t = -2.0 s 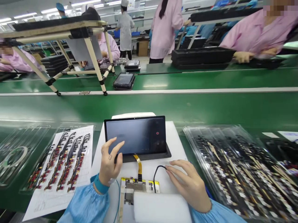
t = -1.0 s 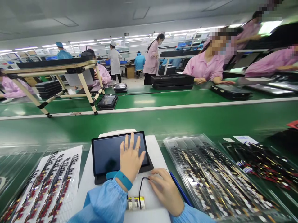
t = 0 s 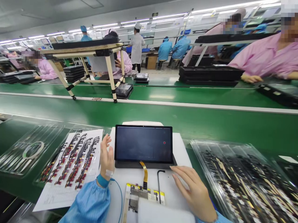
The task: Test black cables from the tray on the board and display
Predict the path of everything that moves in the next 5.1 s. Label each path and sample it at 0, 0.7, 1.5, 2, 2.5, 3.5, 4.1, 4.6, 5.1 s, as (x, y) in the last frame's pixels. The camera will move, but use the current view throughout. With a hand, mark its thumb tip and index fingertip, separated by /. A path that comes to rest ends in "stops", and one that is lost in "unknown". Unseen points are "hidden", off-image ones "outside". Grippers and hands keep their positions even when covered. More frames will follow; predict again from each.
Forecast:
white foam pad: (165, 213) (168, 212) (171, 214) (174, 215) (175, 215) (171, 214) stops
left hand: (109, 145)/(106, 134) (169, 222)/(177, 216) (158, 220)/(167, 214) (156, 217)/(165, 209) (157, 215)/(166, 209) (158, 212)/(164, 207) (158, 216)/(161, 209) (158, 217)/(162, 210) (155, 213)/(164, 209)
right hand: (175, 176)/(170, 169) (162, 163)/(161, 150) (165, 165)/(165, 152) (154, 159)/(151, 147) (165, 155)/(168, 145) (162, 160)/(164, 148) (164, 156)/(167, 147) (164, 156)/(167, 145) (163, 160)/(159, 150)

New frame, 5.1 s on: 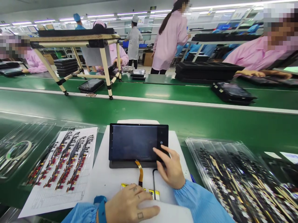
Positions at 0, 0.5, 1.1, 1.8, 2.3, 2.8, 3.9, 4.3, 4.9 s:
left hand: (151, 213)/(159, 208) (152, 212)/(158, 207) (152, 215)/(158, 209) (150, 214)/(158, 210) (151, 221)/(158, 208) (150, 221)/(159, 210) outside/(158, 207) outside/(158, 206) outside/(157, 196)
right hand: (159, 159)/(155, 148) (150, 168)/(143, 161) (163, 161)/(154, 154) (171, 169)/(165, 169) (170, 167)/(165, 162) (169, 166)/(164, 163) (160, 172)/(155, 163) (169, 168)/(160, 163) (175, 220)/(165, 193)

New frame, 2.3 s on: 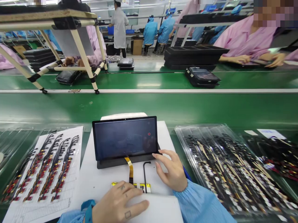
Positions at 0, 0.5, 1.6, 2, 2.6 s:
left hand: (140, 217)/(148, 202) (139, 218)/(149, 204) outside/(147, 201) (138, 219)/(147, 200) (146, 219)/(146, 191)
right hand: (159, 160)/(153, 155) (158, 158)/(152, 156) (149, 166)/(144, 157) (157, 161)/(148, 157) (163, 214)/(152, 189)

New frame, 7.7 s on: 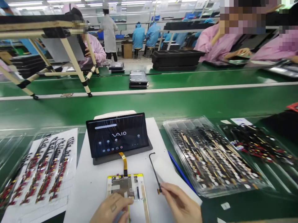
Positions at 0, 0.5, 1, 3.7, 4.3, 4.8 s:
black flex cable with hooked end: (154, 169) (140, 172) (140, 169) (137, 165) stops
white foam pad: (179, 183) (179, 183) (179, 183) (139, 193) (142, 189) (142, 185)
left hand: (125, 209)/(135, 203) (126, 200)/(136, 194) (127, 203)/(139, 194) (133, 198)/(136, 181) (127, 191)/(136, 181) (127, 188)/(135, 182)
right hand: (163, 188)/(161, 184) (147, 196)/(143, 191) (147, 192)/(141, 189) unknown

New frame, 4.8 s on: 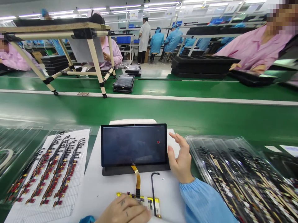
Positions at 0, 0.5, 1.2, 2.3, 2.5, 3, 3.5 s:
black flex cable with hooked end: (153, 187) (153, 187) (153, 187) (152, 188) (154, 191) (160, 195) (159, 193)
white foam pad: (161, 221) (162, 222) outside outside outside outside outside
right hand: (169, 146)/(175, 133) (165, 148)/(171, 134) (159, 147)/(164, 133) (161, 173)/(159, 173) (166, 178)/(163, 177) (179, 184)/(173, 184) (179, 183)/(176, 184)

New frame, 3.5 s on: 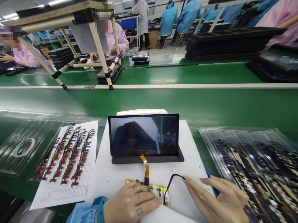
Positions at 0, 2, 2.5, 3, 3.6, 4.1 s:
white foam pad: (165, 216) (151, 209) stops
left hand: (152, 216)/(161, 201) (108, 135)/(108, 128) (107, 135)/(111, 129) stops

